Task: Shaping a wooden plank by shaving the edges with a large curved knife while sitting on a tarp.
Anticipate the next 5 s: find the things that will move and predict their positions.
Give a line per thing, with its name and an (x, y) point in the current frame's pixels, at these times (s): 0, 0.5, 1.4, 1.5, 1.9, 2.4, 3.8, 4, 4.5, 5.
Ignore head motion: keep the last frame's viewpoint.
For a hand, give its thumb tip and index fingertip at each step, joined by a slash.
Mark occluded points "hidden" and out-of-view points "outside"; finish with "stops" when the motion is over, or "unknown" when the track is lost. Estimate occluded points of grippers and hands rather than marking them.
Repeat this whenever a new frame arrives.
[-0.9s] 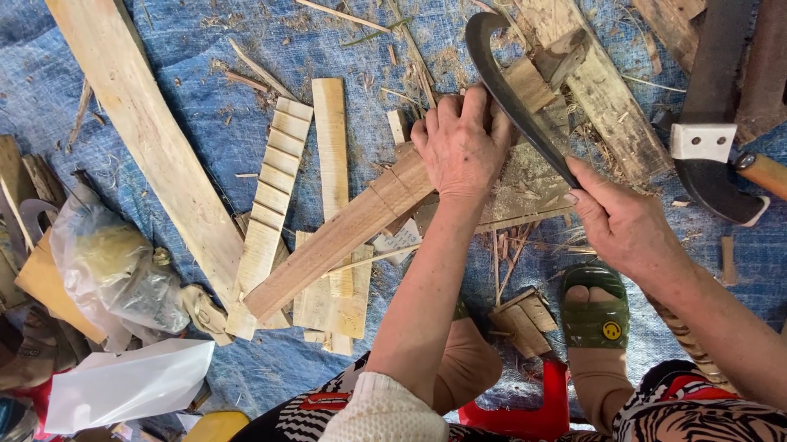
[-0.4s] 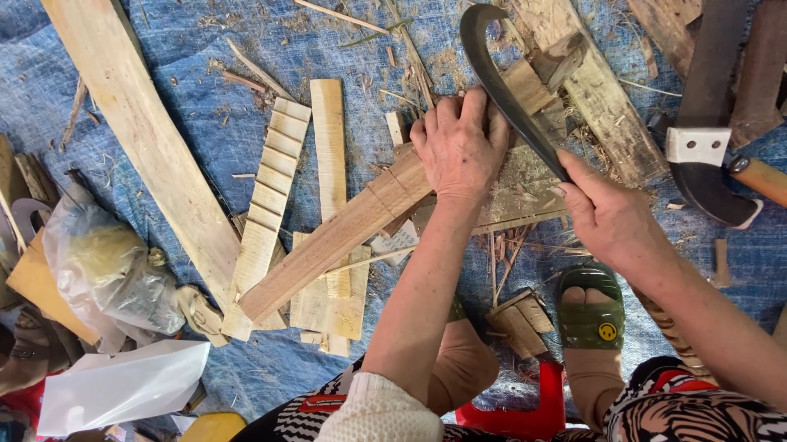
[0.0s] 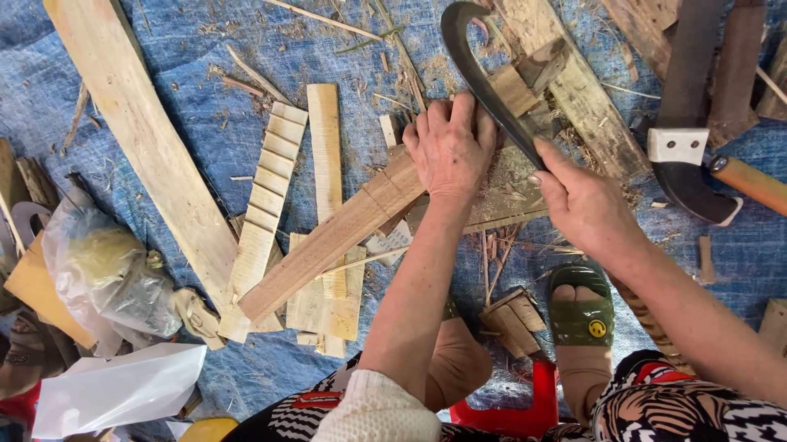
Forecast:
long brown wooden plank with scored lines: (384, 196) (386, 195) (380, 197) (383, 197) (380, 191) (381, 194) outside outside outside outside
large curved hooked knife: (514, 129) (506, 116) (496, 108) (501, 115) (499, 96) (631, 114) hidden hidden outside outside
left hand: (485, 110)/(469, 102) (481, 107)/(469, 109) (479, 104)/(468, 103) (480, 103)/(470, 102) (484, 104)/(467, 93) (481, 101)/(468, 79) unknown
right hand: (545, 179)/(540, 142) (536, 156)/(526, 127) (520, 148)/(517, 115) (527, 156)/(523, 122) (530, 154)/(525, 115) (628, 105)/(616, 79) unknown

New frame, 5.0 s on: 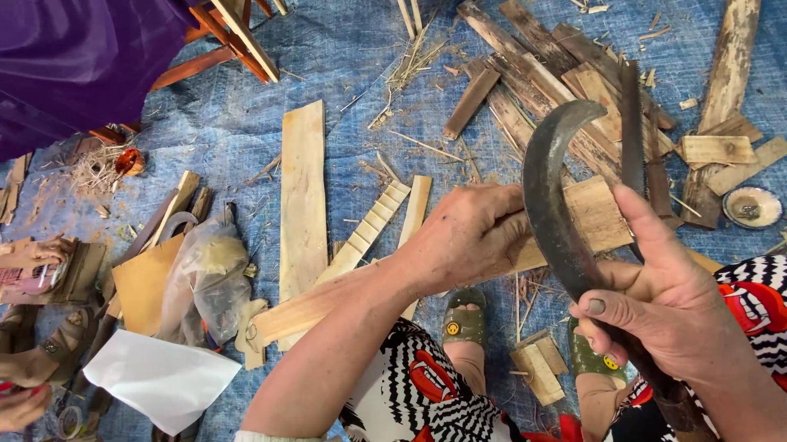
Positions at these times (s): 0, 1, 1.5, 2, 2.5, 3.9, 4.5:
long brown wooden plank with scored lines: (449, 265) (448, 253) (444, 260) (467, 257) (474, 256) (465, 261) (469, 263)
large curved hooked knife: (574, 268) (725, 182) (680, 222) (776, 134) (658, 235) (704, 241) (693, 242)
left hand: (527, 223)/(529, 223) (533, 214)/(500, 200) (482, 163)/(497, 182) (558, 236)/(533, 184) (583, 259)/(571, 196) (604, 226)/(596, 186) (603, 232)/(595, 191)
right hand: (593, 304)/(608, 183) (715, 215)/(748, 179) (702, 235)/(705, 223) outside/(742, 165) (672, 288)/(616, 232) (699, 301)/(684, 292) (682, 300)/(673, 287)

